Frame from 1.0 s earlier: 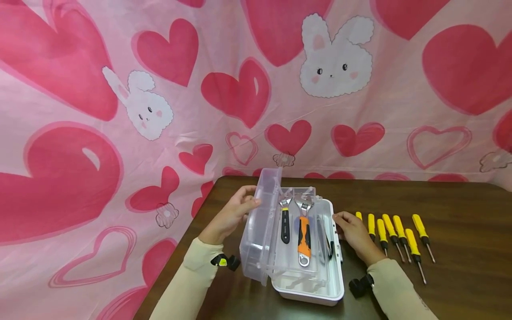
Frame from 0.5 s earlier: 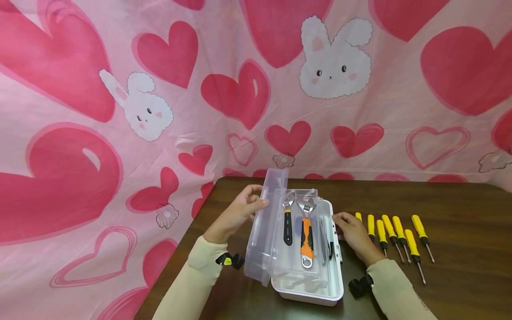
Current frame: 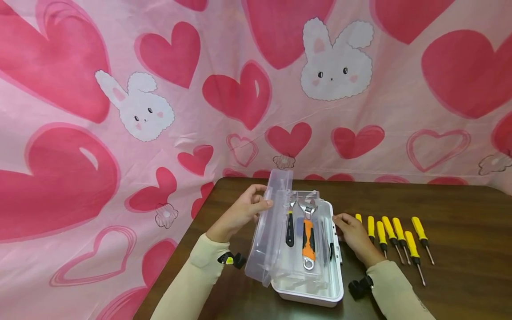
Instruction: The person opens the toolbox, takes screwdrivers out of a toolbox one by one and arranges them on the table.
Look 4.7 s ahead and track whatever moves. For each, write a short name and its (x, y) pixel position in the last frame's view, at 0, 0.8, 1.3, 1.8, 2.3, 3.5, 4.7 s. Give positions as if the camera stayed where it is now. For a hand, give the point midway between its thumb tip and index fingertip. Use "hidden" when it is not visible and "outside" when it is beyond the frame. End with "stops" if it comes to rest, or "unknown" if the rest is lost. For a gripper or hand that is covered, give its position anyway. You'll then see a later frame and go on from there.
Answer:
white plastic toolbox with translucent lid: (292, 244) (293, 245) (295, 244) (297, 243) (299, 244) (303, 246) (306, 248)
left hand: (271, 198) (278, 198) (286, 200) (298, 204) (310, 206) (333, 220) (338, 229)

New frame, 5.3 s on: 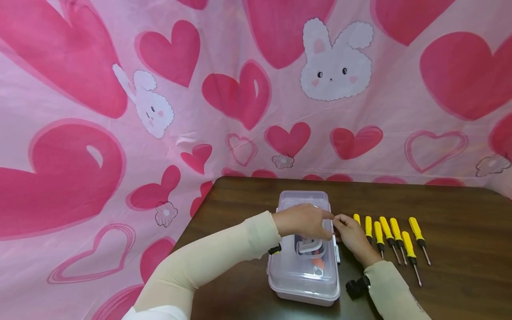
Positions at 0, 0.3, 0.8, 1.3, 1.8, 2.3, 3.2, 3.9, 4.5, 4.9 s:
left hand: (335, 230) (337, 231) (335, 241) stops
right hand: (333, 223) (333, 223) (332, 225) (333, 229) (333, 233) (334, 234) (344, 237) (343, 233) (337, 229) (339, 230)

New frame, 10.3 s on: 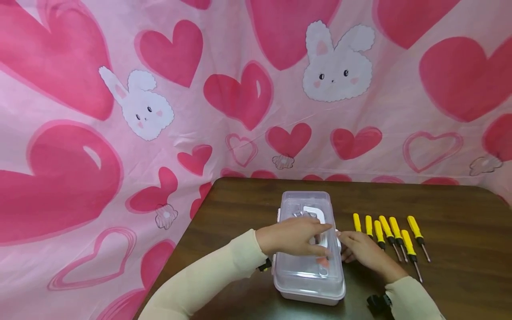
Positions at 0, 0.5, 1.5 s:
left hand: (332, 243) (294, 213) (284, 212)

